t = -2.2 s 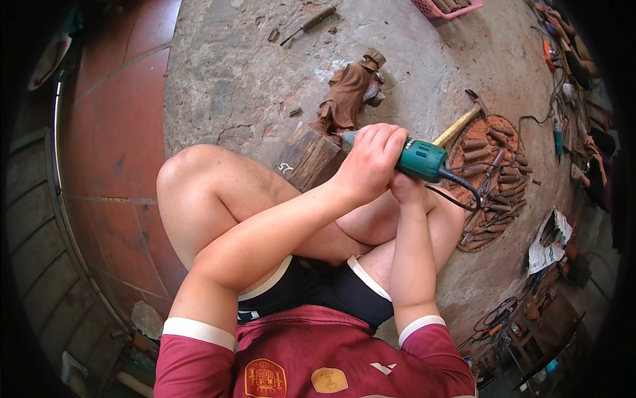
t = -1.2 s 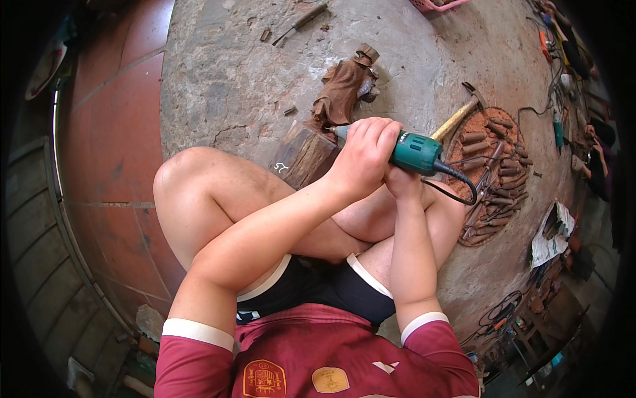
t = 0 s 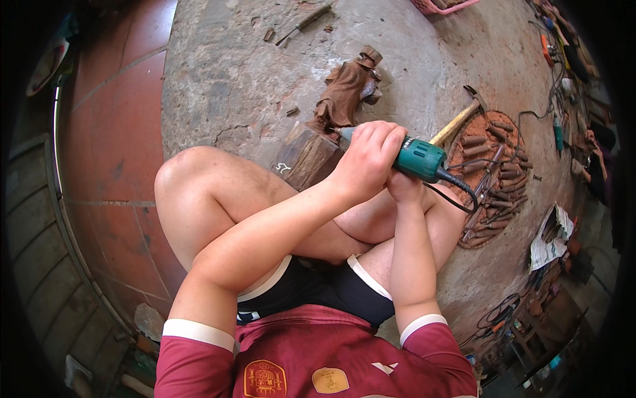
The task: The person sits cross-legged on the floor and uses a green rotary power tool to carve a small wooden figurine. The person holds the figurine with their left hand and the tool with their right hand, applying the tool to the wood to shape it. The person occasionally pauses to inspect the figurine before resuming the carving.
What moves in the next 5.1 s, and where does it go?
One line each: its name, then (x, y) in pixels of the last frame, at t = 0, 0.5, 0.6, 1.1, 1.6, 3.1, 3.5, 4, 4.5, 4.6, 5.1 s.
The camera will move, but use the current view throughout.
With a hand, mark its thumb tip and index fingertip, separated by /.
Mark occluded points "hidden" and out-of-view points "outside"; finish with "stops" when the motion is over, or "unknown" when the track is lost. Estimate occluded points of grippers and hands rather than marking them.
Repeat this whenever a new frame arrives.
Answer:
green rotary power tool: (404, 153) (403, 153) (404, 153) (404, 152) (404, 153) (386, 147) (388, 153) (402, 173) stops
carved wooden figurine with block base: (330, 115) (330, 115) (330, 115) (330, 115) (330, 115) (340, 115) (349, 125) (332, 135) stops
left hand: (395, 157)/(404, 130) (394, 155)/(404, 130) (394, 156)/(404, 129) (394, 157)/(404, 130) (394, 157)/(404, 130) (322, 168)/(299, 113) (339, 161)/(329, 112) (394, 175)/(401, 145) stops
right hand: (370, 158)/(383, 140) (369, 157)/(384, 138) (369, 158)/(383, 137) (371, 157)/(384, 141) (370, 158)/(384, 141) (364, 155)/(382, 129) (364, 162)/(383, 134) (379, 193)/(394, 148) stops

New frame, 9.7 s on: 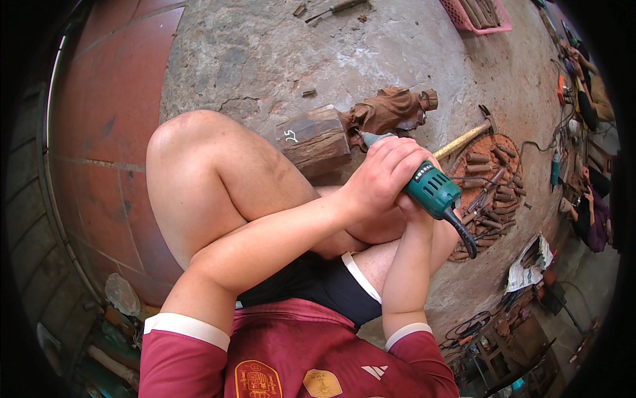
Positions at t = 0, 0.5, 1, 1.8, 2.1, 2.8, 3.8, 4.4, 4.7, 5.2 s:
right hand: (391, 190)/(407, 149) (393, 191)/(406, 150) (396, 194)/(409, 151) (398, 197)/(410, 154) (396, 195)/(410, 152) (387, 187)/(410, 155) (385, 195)/(408, 157) (389, 203)/(409, 159) stops

